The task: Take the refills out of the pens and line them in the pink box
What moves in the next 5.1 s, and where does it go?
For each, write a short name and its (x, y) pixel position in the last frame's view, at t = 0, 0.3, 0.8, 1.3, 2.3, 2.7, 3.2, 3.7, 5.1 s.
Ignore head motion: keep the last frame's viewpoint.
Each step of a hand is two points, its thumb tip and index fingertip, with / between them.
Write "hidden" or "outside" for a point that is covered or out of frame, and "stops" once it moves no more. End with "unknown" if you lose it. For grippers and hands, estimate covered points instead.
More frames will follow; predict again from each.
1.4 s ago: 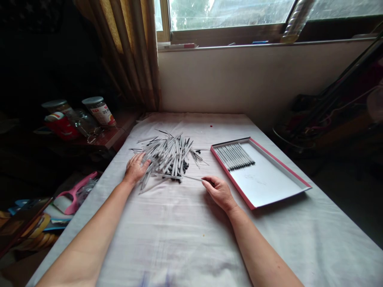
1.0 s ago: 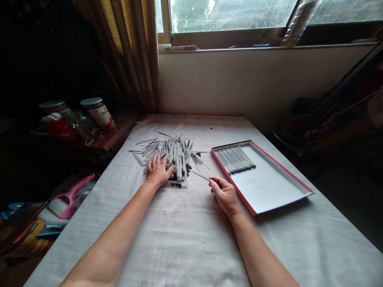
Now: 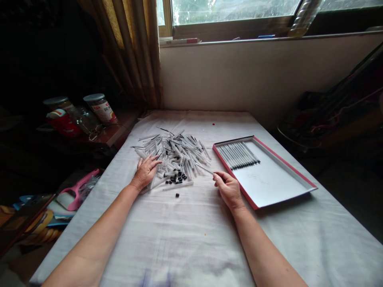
translucent pen with black end: (207, 171) (207, 172) (199, 182) (197, 182) (198, 181) (260, 146) (251, 149) hidden (243, 152)
clear pen cap: hidden hidden (183, 182) (186, 184) (187, 180) (254, 142) (247, 144) hidden hidden
left hand: (156, 166)/(162, 162) (167, 176)/(168, 173) (180, 183)/(183, 180) (183, 186)/(186, 183) (183, 188)/(185, 179) (181, 185)/(184, 185) (180, 183)/(180, 183) (176, 181)/(177, 181) (167, 177)/(168, 172)
right hand: (214, 175)/(212, 174) (213, 175)/(212, 174) (213, 183)/(210, 183) (210, 185)/(207, 185) (210, 184)/(206, 182) (268, 152)/(266, 150) (256, 155)/(253, 152) (243, 150)/(241, 147) (185, 172)/(181, 172)

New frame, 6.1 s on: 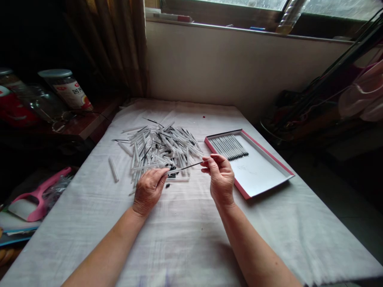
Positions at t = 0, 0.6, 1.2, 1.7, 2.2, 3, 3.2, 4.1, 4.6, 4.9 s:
translucent pen barrel: (168, 173) (159, 169) (171, 176) (179, 178) (180, 179) (181, 179) stops
small black end plug: hidden (172, 183) (194, 174) (192, 177) (192, 178) (193, 179) (194, 181) (199, 176) stops
left hand: (167, 176)/(169, 170) (159, 173)/(160, 167) (171, 181)/(174, 175) (173, 183)/(177, 177) (175, 184)/(177, 179) (176, 185)/(179, 180) (177, 186)/(180, 181) (172, 182)/(171, 183) (172, 181)/(170, 179) (170, 180)/(170, 185)
right hand: (210, 158)/(211, 156) (173, 183)/(168, 178) (194, 175)/(191, 172) (192, 178)/(191, 174) (193, 179)/(190, 178) (195, 180)/(192, 179) (195, 179)/(193, 182) (200, 176)/(199, 175) stops

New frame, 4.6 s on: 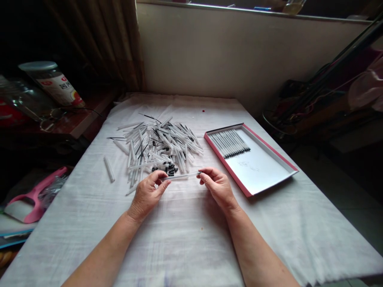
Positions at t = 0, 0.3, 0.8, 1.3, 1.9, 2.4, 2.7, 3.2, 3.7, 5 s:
translucent pen barrel: (181, 176) (181, 177) (181, 177) (202, 180) (212, 169) (212, 169) (205, 175) (202, 180) (200, 179) (243, 137)
clear pen cap: hidden hidden hidden hidden hidden (178, 161) (180, 167) (185, 175) (186, 177) (239, 131)
left hand: (169, 181)/(168, 178) (168, 180)/(167, 184) (169, 178)/(169, 179) (171, 161)/(172, 159) (168, 160)/(169, 159) (182, 159)/(177, 157) (183, 167)/(176, 166) (190, 175)/(183, 174) (191, 177)/(184, 176) (187, 172)/(185, 172)
right hand: (200, 174)/(198, 172) (200, 174)/(198, 172) (198, 175)/(197, 172) (208, 178)/(206, 178) (217, 171)/(214, 169) (217, 174)/(210, 170) (213, 177)/(205, 175) (206, 184)/(200, 181) (204, 183)/(198, 182) (245, 141)/(241, 137)

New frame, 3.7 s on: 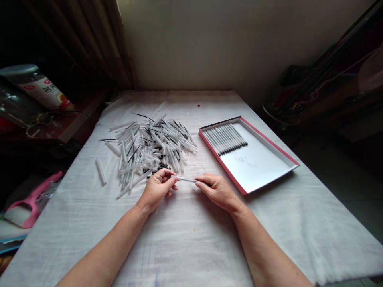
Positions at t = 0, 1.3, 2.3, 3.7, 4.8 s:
translucent pen barrel: (189, 180) (239, 131) (237, 135) stops
thin black ink refill: hidden hidden hidden (180, 139) (183, 168)
clear pen cap: (177, 178) (236, 126) hidden hidden hidden
left hand: (181, 178)/(175, 177) (177, 173)/(176, 173) (170, 176)/(172, 176) (147, 182)/(150, 176) (150, 185)/(154, 177)
right hand: (196, 183)/(190, 183) (242, 135)/(239, 132) (179, 147)/(179, 147) (180, 143)/(180, 143) (201, 161)/(201, 162)

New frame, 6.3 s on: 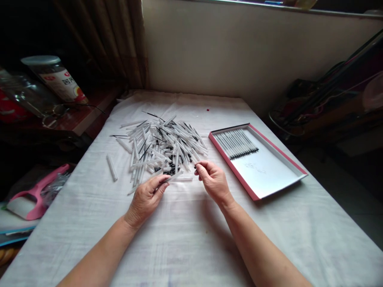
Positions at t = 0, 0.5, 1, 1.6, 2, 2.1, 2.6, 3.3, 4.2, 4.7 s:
translucent pen barrel: (168, 180) (176, 181) (179, 183) (180, 184) (183, 180) stops
small black end plug: (196, 167) (191, 179) (191, 181) (192, 183) (200, 177) stops
left hand: (167, 185)/(169, 177) (170, 189)/(176, 181) (171, 190)/(178, 182) (171, 190)/(178, 183) (168, 186)/(171, 182) (167, 186)/(170, 182) (167, 186)/(171, 183) (168, 187)/(171, 183) (169, 184)/(169, 182) (173, 186)/(175, 182)
right hand: (195, 166)/(193, 168) (192, 180)/(190, 177) (192, 181)/(188, 183) (193, 183)/(191, 185) (201, 175)/(201, 180) (201, 175)/(202, 185) (201, 178)/(200, 182) (201, 180)/(199, 179) (201, 178)/(200, 182) (200, 179)/(199, 179)

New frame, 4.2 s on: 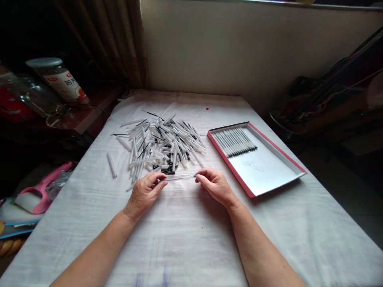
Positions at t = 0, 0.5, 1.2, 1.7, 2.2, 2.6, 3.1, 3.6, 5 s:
translucent pen barrel: (180, 177) (181, 178) (198, 171) (201, 171) (194, 177) (193, 182) (194, 185) (247, 136) hidden
clear pen cap: hidden hidden hidden (170, 165) (177, 172) (179, 181) (184, 186) (238, 129) hidden
left hand: (166, 181)/(166, 179) (169, 183)/(172, 179) (165, 167)/(165, 167) (173, 169)/(173, 161) (174, 177)/(179, 171) (179, 184)/(181, 177) (183, 188)/(183, 186) (181, 182)/(181, 175) (177, 175)/(177, 180)
right hand: (197, 175)/(196, 179) (196, 176)/(196, 176) (209, 177)/(207, 173) (210, 177)/(205, 173) (206, 180)/(201, 177) (203, 185)/(198, 182) (203, 186)/(199, 187) (255, 144)/(252, 142) (226, 136)/(222, 133)

